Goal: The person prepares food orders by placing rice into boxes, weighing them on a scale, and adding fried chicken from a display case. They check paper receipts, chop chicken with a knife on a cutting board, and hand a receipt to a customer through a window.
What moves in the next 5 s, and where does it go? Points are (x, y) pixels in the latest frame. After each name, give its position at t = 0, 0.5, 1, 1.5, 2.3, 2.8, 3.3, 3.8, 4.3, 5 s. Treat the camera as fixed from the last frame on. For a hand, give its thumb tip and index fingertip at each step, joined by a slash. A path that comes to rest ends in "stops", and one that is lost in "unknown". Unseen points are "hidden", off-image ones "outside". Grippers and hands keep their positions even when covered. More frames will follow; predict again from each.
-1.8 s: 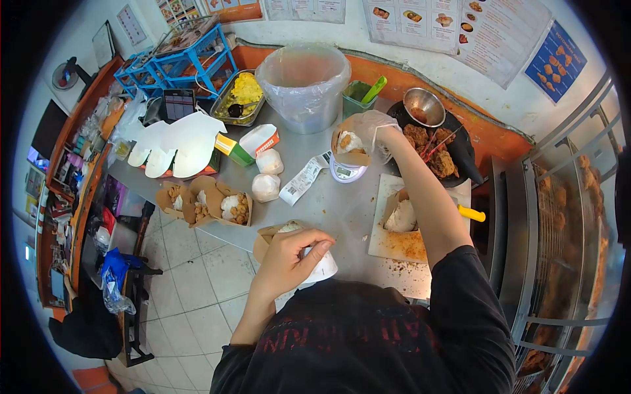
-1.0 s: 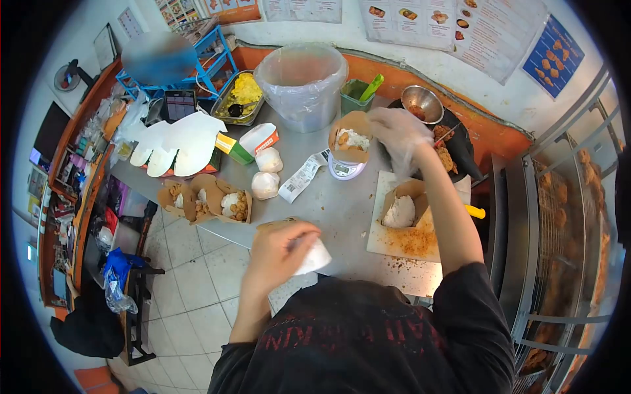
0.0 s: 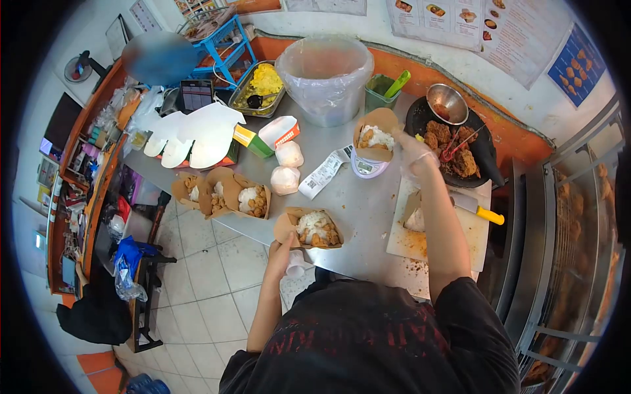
white paper receipt: (297, 264) (289, 242) (287, 245) (247, 204) (314, 206) (263, 197) (333, 229) (255, 205) (409, 245) hidden
brown paper box of rice and chicken: (311, 229) (297, 201) (300, 200) (301, 194) stops
brown paper box of rice and chicken: (377, 136) (371, 192) (350, 249) (323, 227) stops
yellow-handled knife: (474, 208) (474, 208) (474, 208) (474, 208) (474, 208) (474, 208) (474, 208) (474, 208) (474, 208) (490, 237)
small piece of fried chicken: hidden hidden hidden hidden hidden hidden hidden (316, 231) (474, 233) (478, 230)
left hand: (286, 228)/(293, 230) (275, 210)/(285, 219) (280, 214)/(289, 222) (242, 203)/(247, 191) (319, 222)/(312, 188) (269, 202)/(254, 176) (332, 248)/(333, 224) (259, 213)/(251, 192) (391, 237)/(398, 239) (467, 245)/(475, 229)
right hand: (395, 128)/(390, 136) (385, 199)/(395, 198) (371, 244)/(379, 245) (391, 235)/(394, 230) (307, 223)/(303, 206) (325, 230)/(324, 223) (312, 233)/(309, 222) (318, 233)/(317, 222) (476, 233)/(475, 232) (499, 247)/(499, 247)

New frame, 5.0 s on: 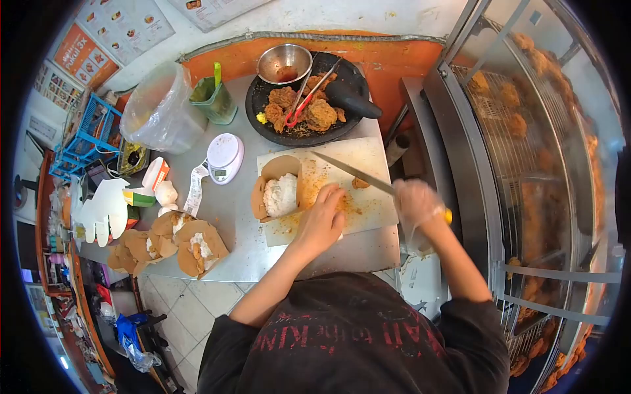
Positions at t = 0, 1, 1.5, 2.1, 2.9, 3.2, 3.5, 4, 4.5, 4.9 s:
white paper receipt: hidden (315, 190) (307, 201) (341, 218) (252, 259) (152, 274) (138, 288) (128, 268) (131, 240) (137, 236)
brown paper box of plain rice: (278, 190) (278, 190) (278, 190) (278, 190) (278, 190) (278, 190) (278, 190) (278, 190) (256, 173) (209, 142)
yellow-handled knife: (380, 184) (375, 191) (370, 200) (384, 198) (360, 165) stops
left hand: (338, 211)/(342, 188) (344, 184)/(359, 155) (337, 196)/(352, 165) (333, 194)/(350, 158) (237, 247)/(245, 213) (136, 267)/(127, 242) (119, 278)/(112, 259) (120, 265)/(105, 245) (128, 240)/(121, 225) (135, 239)/(129, 225)
right hand: (401, 191)/(402, 191) (391, 208)/(392, 207) (387, 212)/(389, 211) (399, 207)/(402, 205) (339, 188)/(341, 173) (300, 174)/(300, 166) (186, 268)/(181, 259) (290, 167)/(308, 154) (279, 178)/(290, 170) (229, 148)/(239, 141)

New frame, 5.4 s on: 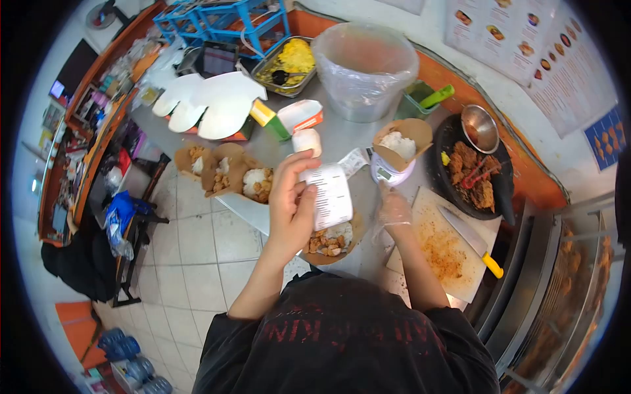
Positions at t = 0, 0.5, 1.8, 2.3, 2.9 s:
white paper receipt: (328, 195) (329, 195) (331, 209) (335, 216) (373, 220)
left hand: (312, 186)/(317, 161) (311, 190)/(310, 155) (300, 194)/(281, 148) (306, 205)/(281, 151) (270, 195)/(238, 158)
right hand: (385, 197)/(382, 180) (385, 194)/(384, 180) (348, 236)/(338, 224) (349, 232)/(340, 224) (391, 213)/(383, 205)

